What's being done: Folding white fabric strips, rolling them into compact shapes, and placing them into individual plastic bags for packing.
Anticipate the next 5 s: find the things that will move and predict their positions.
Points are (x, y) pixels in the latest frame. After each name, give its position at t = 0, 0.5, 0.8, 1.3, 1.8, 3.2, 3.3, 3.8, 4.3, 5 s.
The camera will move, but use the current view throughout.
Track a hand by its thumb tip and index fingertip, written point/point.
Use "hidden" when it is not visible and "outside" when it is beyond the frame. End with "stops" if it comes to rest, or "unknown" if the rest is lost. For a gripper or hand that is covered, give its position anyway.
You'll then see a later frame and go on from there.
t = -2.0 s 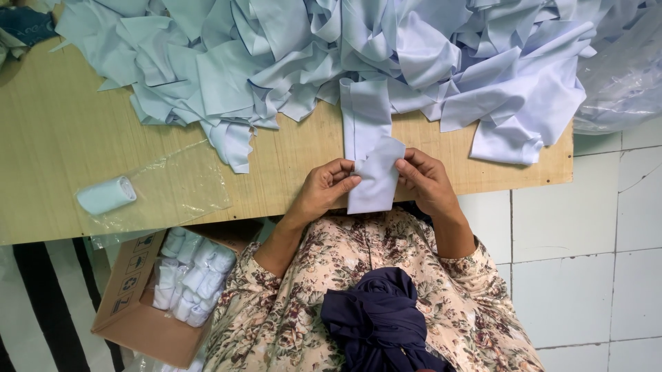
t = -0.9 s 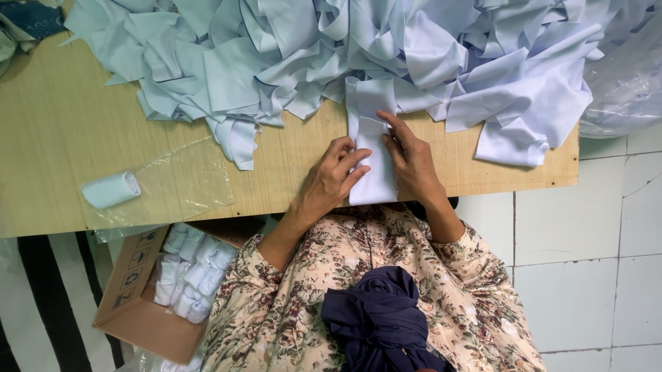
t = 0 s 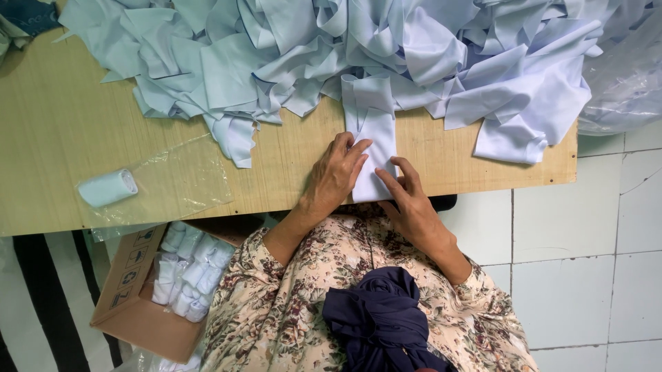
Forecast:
folded white fabric strip: (372, 143) (373, 153) (378, 159) (380, 152) (382, 150) (384, 142) (382, 145) (380, 151) (380, 150) (383, 143)
left hand: (364, 155)/(368, 140) (358, 171)/(369, 161) (349, 193)/(370, 179) (362, 168)/(358, 163) (371, 159)/(355, 143) (375, 170)/(377, 158) (376, 174)/(377, 162) (368, 166)/(372, 153) (370, 172)/(371, 153) (369, 142)/(369, 125)
right hand: (381, 198)/(376, 167) (386, 207)/(380, 199) (398, 205)/(385, 202) (397, 134)/(389, 131) (398, 142)/(405, 107) (383, 176)/(390, 159) (389, 175)/(391, 161) (397, 163)/(395, 156) (392, 169)/(393, 149) (399, 135)/(401, 128)

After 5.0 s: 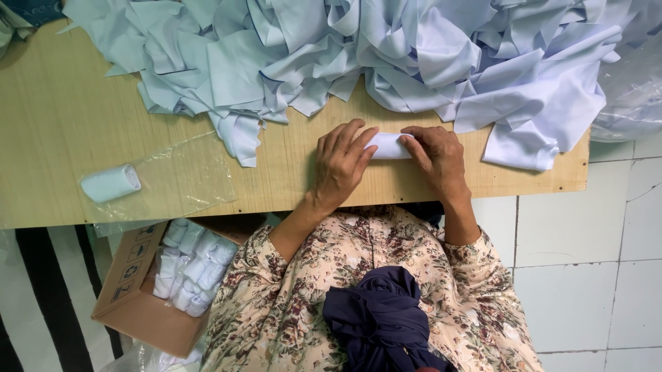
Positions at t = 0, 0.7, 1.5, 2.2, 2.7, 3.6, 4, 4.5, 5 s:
folded white fabric strip: (389, 146) (378, 152) (360, 165) (382, 163) (350, 169) (324, 184) (309, 196) (300, 199) (267, 197)
clear plastic bag: (164, 182) (164, 182) (172, 188) (274, 180) (272, 178) (309, 175) (312, 176) (303, 180) (294, 183)
white fabric roll: (111, 183) (111, 183) (111, 183) (225, 178) (224, 176) (245, 164) (262, 168) (251, 170) (235, 177)
left hand: (375, 144)/(375, 127) (365, 159)/(369, 146) (220, 170)/(218, 169) (334, 160)/(331, 155) (335, 156)/(333, 153) (288, 157)/(285, 138) (297, 170)/(280, 143) (310, 172)/(288, 143) (313, 179)/(292, 147)
right hand: (405, 138)/(407, 132) (394, 160)/(407, 142) (382, 167)/(398, 154) (403, 167)/(414, 149) (368, 171)/(378, 155) (345, 182)/(349, 164) (339, 194)/(332, 176) (313, 191)/(307, 178) (308, 197)/(304, 183)

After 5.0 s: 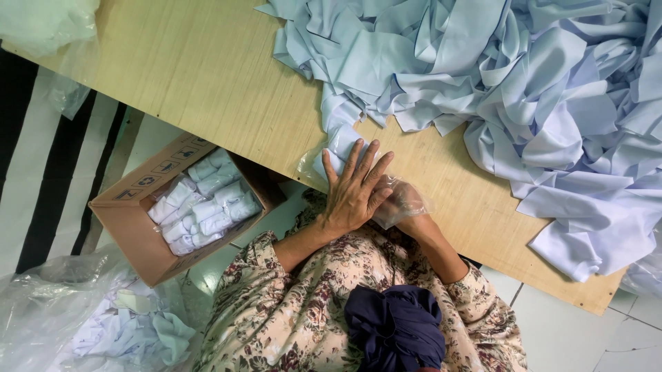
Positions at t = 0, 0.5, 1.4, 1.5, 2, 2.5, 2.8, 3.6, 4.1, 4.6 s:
folded white fabric strip: (348, 182) (322, 164) (277, 119) stops
clear plastic bag: (370, 184) (389, 182) (328, 129) (339, 131) stops
white fabric roll: (339, 150) (344, 143) (282, 86) (289, 87) stops
wide white fabric scrap: hidden hidden (594, 149) (595, 138) (620, 159) (640, 205) (630, 200) (590, 229) (629, 234) (629, 234)
narrow white fabric strip: hidden hidden hidden hidden hidden hidden hidden (574, 106) (627, 188) outside
left hand: (392, 189)/(391, 153) (398, 200)/(394, 156) (383, 129)/(383, 99) (418, 135)/(424, 114) (500, 156)/(526, 136) (522, 143)/(524, 131) (504, 92)/(518, 75) (490, 186)/(514, 186) (482, 178)/(503, 173) (488, 161)/(537, 154)
right hand: (371, 202)/(370, 190) (400, 198)/(388, 184) (610, 159)/(651, 139) (561, 149)/(571, 134) (635, 153)/(645, 144) outside outside (564, 121)/(590, 105) outside (554, 174)/(601, 153)

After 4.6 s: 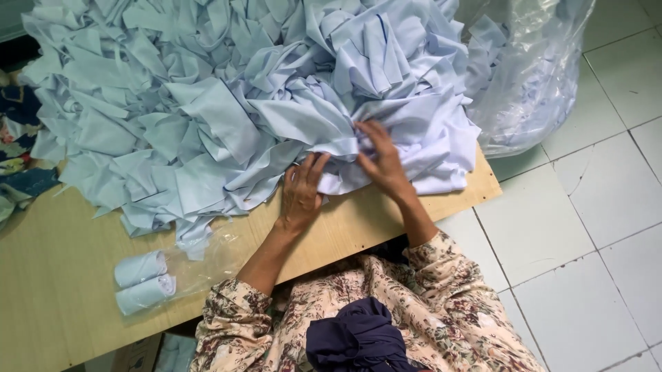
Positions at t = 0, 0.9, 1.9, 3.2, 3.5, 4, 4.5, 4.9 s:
long curved white fabric strip: hidden hidden (325, 181) (345, 221) (345, 217) (358, 205) (359, 203) (370, 211)
large white fabric piece: (442, 153) (435, 140) (437, 129) hidden hidden hidden hidden hidden
left hand: (320, 180)/(328, 154) (321, 184)/(337, 160) (234, 155)/(242, 152) (226, 244)/(242, 228) (215, 257)/(230, 244) (248, 226)/(247, 213) (261, 236)/(257, 231) (255, 244)/(259, 239)
right hand: (354, 153)/(355, 122) (434, 144)/(444, 141) (405, 178)/(406, 173) (439, 199)/(434, 184) (450, 191)/(450, 185) (463, 172)/(477, 156) (467, 196)/(473, 185) (529, 195)/(540, 165)

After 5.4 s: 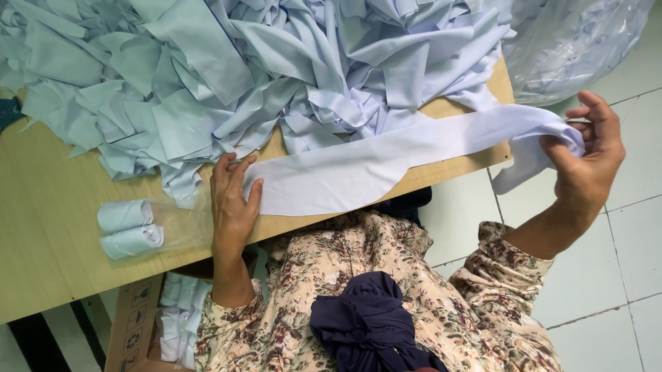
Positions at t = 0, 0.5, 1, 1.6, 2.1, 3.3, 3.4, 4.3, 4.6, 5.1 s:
long curved white fabric strip: (383, 160) (360, 168) (360, 168) (360, 168) (361, 170) (331, 167) (329, 167) (326, 167) (350, 178) (363, 162)
small white fabric scrap: hidden (430, 154) (381, 197) (245, 165) hidden hidden hidden hidden hidden hidden
left hand: (260, 182)/(253, 157) (297, 184)/(298, 171) (375, 223)/(366, 167) (210, 148)/(226, 130) (236, 141)/(211, 114) (255, 170)/(251, 147) (264, 185)/(246, 144) (254, 155)/(243, 142) (271, 175)/(266, 172) (270, 155)/(262, 149)
right hand: (543, 143)/(584, 95) (455, 162)/(474, 135) (382, 213)/(391, 207) (405, 141)/(405, 122) (431, 122)/(422, 130) (401, 130)/(404, 118) (408, 130)/(411, 129) (403, 126)/(413, 102) (442, 148)/(453, 106) (456, 127)/(471, 95)

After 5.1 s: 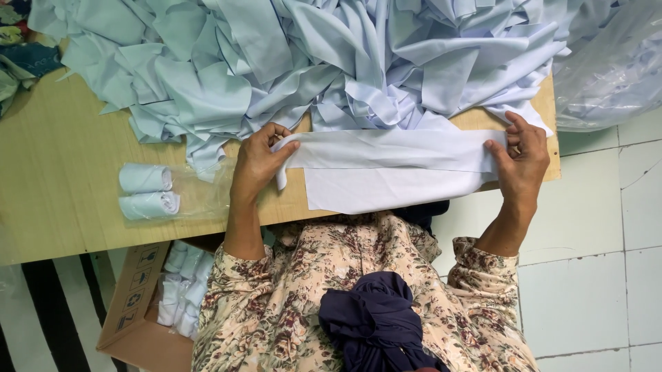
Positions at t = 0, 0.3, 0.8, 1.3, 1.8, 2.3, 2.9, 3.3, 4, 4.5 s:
long curved white fabric strip: (393, 167) (394, 168) (400, 170) (392, 175) (440, 179) stops
small pointed white fabric scrap: hidden hidden (523, 122) (523, 122) (523, 122) (520, 114) (408, 177) (414, 170) (405, 176) (404, 174)
left hand: (296, 147)/(289, 140) (289, 159)/(282, 146) (346, 163)/(345, 140) (327, 171)/(325, 154) (342, 164)/(336, 140) (427, 165)/(433, 148) (413, 162)/(420, 155) (396, 178)/(384, 161) (380, 199)/(378, 151) (384, 203)/(379, 168)
right hand: (486, 144)/(507, 114) (488, 136)/(503, 116) (434, 151)/(435, 140) (374, 164)/(379, 162) (450, 122)/(456, 121) (532, 132)/(537, 133) (423, 206)/(433, 210) (451, 188)/(454, 173) (458, 170)/(447, 180) (448, 185)/(432, 181)

